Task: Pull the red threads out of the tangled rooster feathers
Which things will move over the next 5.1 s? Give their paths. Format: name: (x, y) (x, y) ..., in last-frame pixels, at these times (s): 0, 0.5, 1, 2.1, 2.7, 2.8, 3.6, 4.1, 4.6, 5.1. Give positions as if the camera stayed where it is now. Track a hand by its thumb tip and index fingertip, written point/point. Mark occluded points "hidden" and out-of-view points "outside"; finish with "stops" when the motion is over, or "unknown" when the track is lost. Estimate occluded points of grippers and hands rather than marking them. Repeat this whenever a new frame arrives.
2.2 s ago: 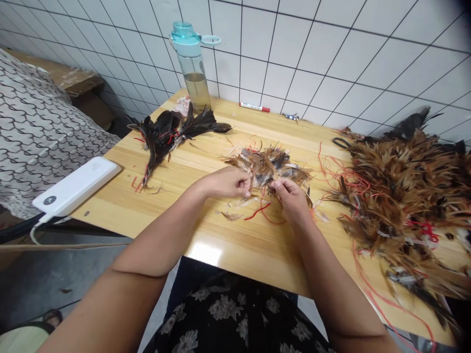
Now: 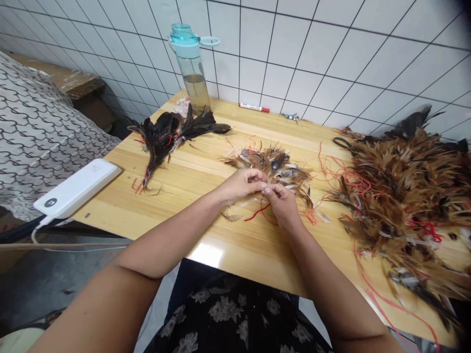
small bunch of brown feathers: (266, 183) (265, 182) (265, 181) (281, 174) (275, 178) (275, 178) (271, 178) (266, 180) stops
left hand: (271, 187)/(265, 185) (268, 180)/(259, 182) (269, 180)/(261, 184) (248, 167)/(249, 168) (252, 176)/(250, 177) (248, 173)/(248, 174) (258, 179)/(254, 177) (263, 180)/(258, 177) (268, 182)/(261, 179) (269, 179)/(262, 177)
right hand: (264, 188)/(262, 193) (261, 189)/(259, 191) (262, 187)/(262, 191) (280, 178)/(278, 184) (274, 182)/(271, 187) (275, 182)/(271, 187) (271, 183)/(268, 187) (267, 186)/(265, 194) (266, 187)/(267, 197) (270, 186)/(269, 194)

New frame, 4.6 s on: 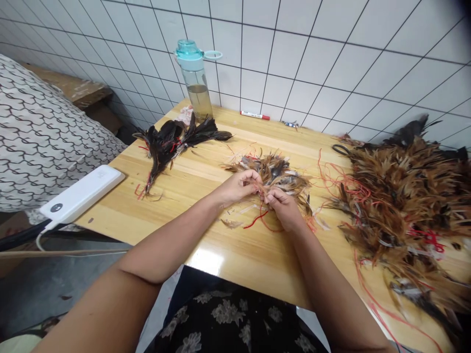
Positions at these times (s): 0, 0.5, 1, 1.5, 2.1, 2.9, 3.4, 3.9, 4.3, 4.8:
left hand: (267, 189)/(260, 186) (269, 187)/(261, 184) (262, 181)/(257, 179) (260, 180)/(256, 178) (264, 183)/(257, 178) (263, 179)/(257, 178) (260, 183)/(254, 189) (268, 188)/(265, 186) (257, 181)/(254, 178) (264, 183)/(259, 182)
right hand: (265, 194)/(267, 204) (269, 194)/(268, 201) (276, 191)/(274, 194) (277, 190)/(275, 190) (273, 193)/(273, 202) (271, 193)/(271, 203) (264, 195)/(267, 202) (268, 194)/(273, 198) stops

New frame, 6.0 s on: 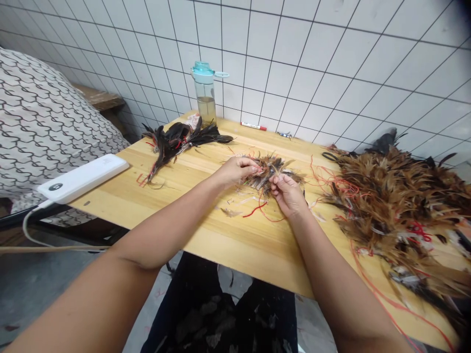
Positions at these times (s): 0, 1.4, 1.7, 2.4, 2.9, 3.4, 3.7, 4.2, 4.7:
left hand: (262, 171)/(260, 170) (246, 165)/(247, 162) (242, 154)/(239, 155) (269, 180)/(269, 181) (270, 179)/(265, 178) (267, 177)/(262, 178) (256, 163)/(255, 163) (246, 177)/(245, 178) (268, 172)/(260, 175)
right hand: (273, 177)/(276, 182) (270, 179)/(273, 185) (271, 177)/(273, 184) (267, 177)/(269, 185) (260, 180)/(262, 188) (257, 179)/(258, 184) (264, 175)/(266, 183) (269, 174)/(267, 182) (268, 177)/(264, 183)

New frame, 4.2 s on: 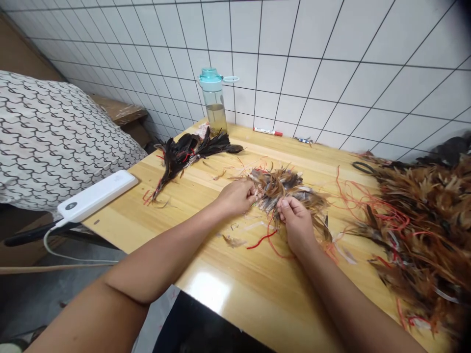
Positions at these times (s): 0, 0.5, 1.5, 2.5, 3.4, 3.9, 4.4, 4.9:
small bunch of brown feathers: (282, 192) (276, 195) (274, 198) (269, 196) (273, 195) (271, 197) (269, 198) (279, 191)
left hand: (254, 196)/(252, 198) (277, 199)/(268, 201) (274, 202)/(264, 204) (276, 196)/(267, 199) (273, 205)/(268, 206) (280, 209)/(271, 206) (278, 210)/(269, 208) (248, 174)/(255, 172)
right hand: (279, 199)/(278, 207) (279, 202)/(274, 207) (274, 204)/(274, 210) (271, 205)/(269, 209) (269, 208)/(267, 214) (271, 207)/(269, 216) (266, 211)/(265, 218) (276, 200)/(275, 210)

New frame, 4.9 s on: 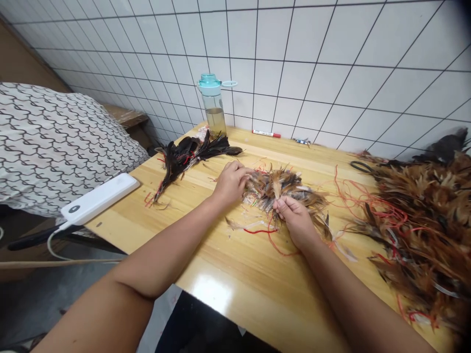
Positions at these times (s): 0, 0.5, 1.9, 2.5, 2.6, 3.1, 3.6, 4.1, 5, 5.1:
feather clump with green thread: hidden hidden hidden hidden hidden hidden hidden (254, 186) (269, 200) (272, 203)
left hand: (247, 175)/(254, 173) (247, 177)/(250, 179) (251, 181)/(258, 180) (252, 182)/(251, 184) (253, 180)/(250, 182) (247, 172)/(245, 175) (249, 190)/(255, 190) (248, 180)/(251, 182) (275, 200)/(264, 195) (275, 205)/(267, 199)

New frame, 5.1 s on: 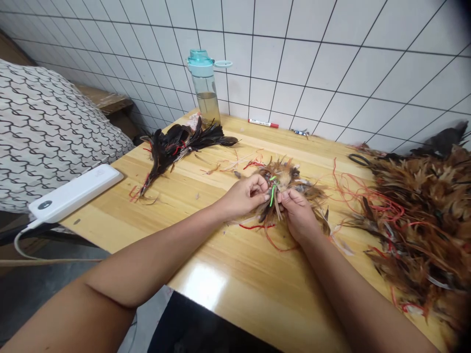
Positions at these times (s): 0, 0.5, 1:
left hand: (274, 200)/(265, 194) (270, 199)/(278, 196) (271, 196)/(270, 198)

